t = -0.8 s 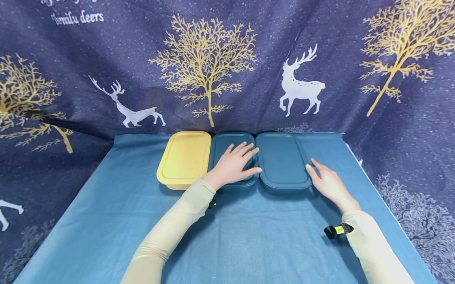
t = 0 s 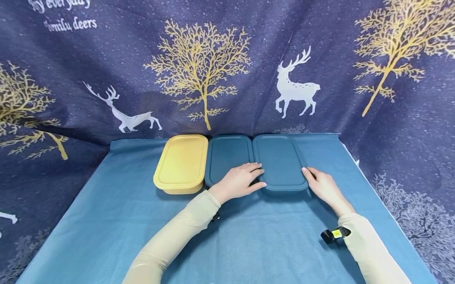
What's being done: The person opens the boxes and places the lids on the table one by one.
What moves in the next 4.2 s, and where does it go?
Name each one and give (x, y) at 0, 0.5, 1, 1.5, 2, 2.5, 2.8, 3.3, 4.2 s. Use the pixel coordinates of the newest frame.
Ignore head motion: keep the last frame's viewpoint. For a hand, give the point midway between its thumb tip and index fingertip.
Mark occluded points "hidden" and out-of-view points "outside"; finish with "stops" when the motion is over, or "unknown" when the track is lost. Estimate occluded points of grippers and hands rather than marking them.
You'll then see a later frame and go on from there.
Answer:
left hand: (264, 179) (266, 181) (271, 186) (270, 173) (270, 175) (275, 180) (275, 179) (270, 168) (269, 175)
right hand: (304, 168) (306, 169) (310, 166) (311, 169) (311, 168) (317, 168) stops

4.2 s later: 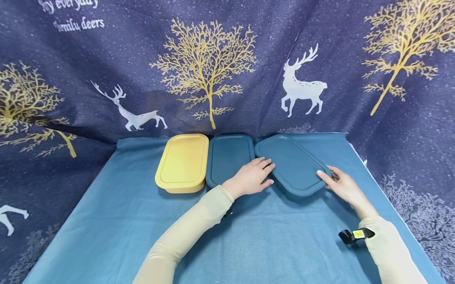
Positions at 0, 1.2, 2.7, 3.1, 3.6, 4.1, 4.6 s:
teal plastic box: (291, 177) (292, 180) (293, 182) (296, 179) (303, 173) (305, 170) (305, 168)
teal plastic lid: (292, 164) (293, 168) (295, 171) (297, 167) (304, 161) (306, 158) (306, 157)
left hand: (274, 174) (268, 171) (266, 174) (271, 175) (280, 172) (284, 170) (285, 171)
right hand: (324, 169) (328, 172) (333, 170) (334, 165) (339, 156) (341, 150) (340, 149)

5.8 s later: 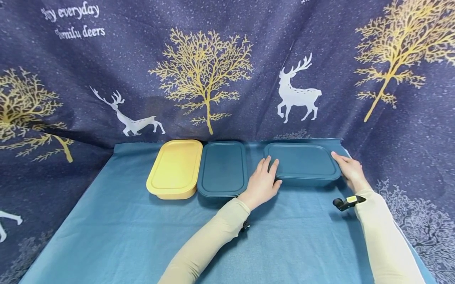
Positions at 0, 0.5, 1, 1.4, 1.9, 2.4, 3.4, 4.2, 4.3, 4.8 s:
right hand: (334, 155) (334, 155) (334, 155) (334, 155) (336, 149) (330, 147) (301, 168) (298, 176) stops

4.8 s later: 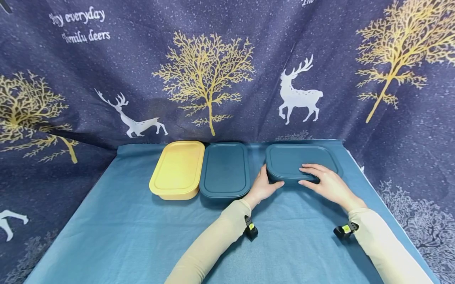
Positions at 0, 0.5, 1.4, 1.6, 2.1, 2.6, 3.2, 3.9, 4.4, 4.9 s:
right hand: (299, 176) (300, 176) (300, 177) (300, 177) (300, 174) (301, 172) (301, 169) (299, 166) stops

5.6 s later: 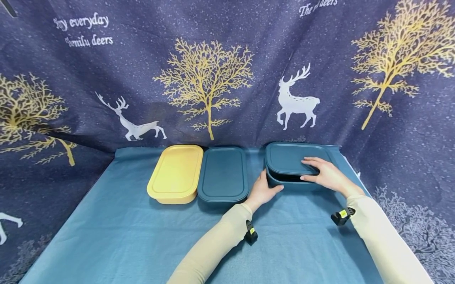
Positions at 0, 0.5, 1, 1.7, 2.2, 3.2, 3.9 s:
right hand: (301, 169) (301, 169) (303, 168) (304, 165) (306, 165) (307, 163) (309, 164)

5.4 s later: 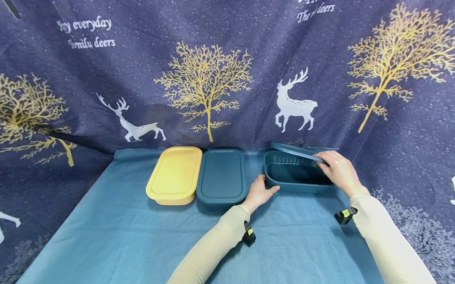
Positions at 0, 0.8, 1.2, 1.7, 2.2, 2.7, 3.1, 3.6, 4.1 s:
teal plastic lid: (301, 153) (299, 151) (304, 148) (309, 147) (318, 149) (326, 153) (332, 157) (339, 159) (346, 163)
right hand: (316, 160) (314, 158) (318, 156) (324, 154) (336, 157) (347, 160) (354, 163) (361, 165) (370, 170)

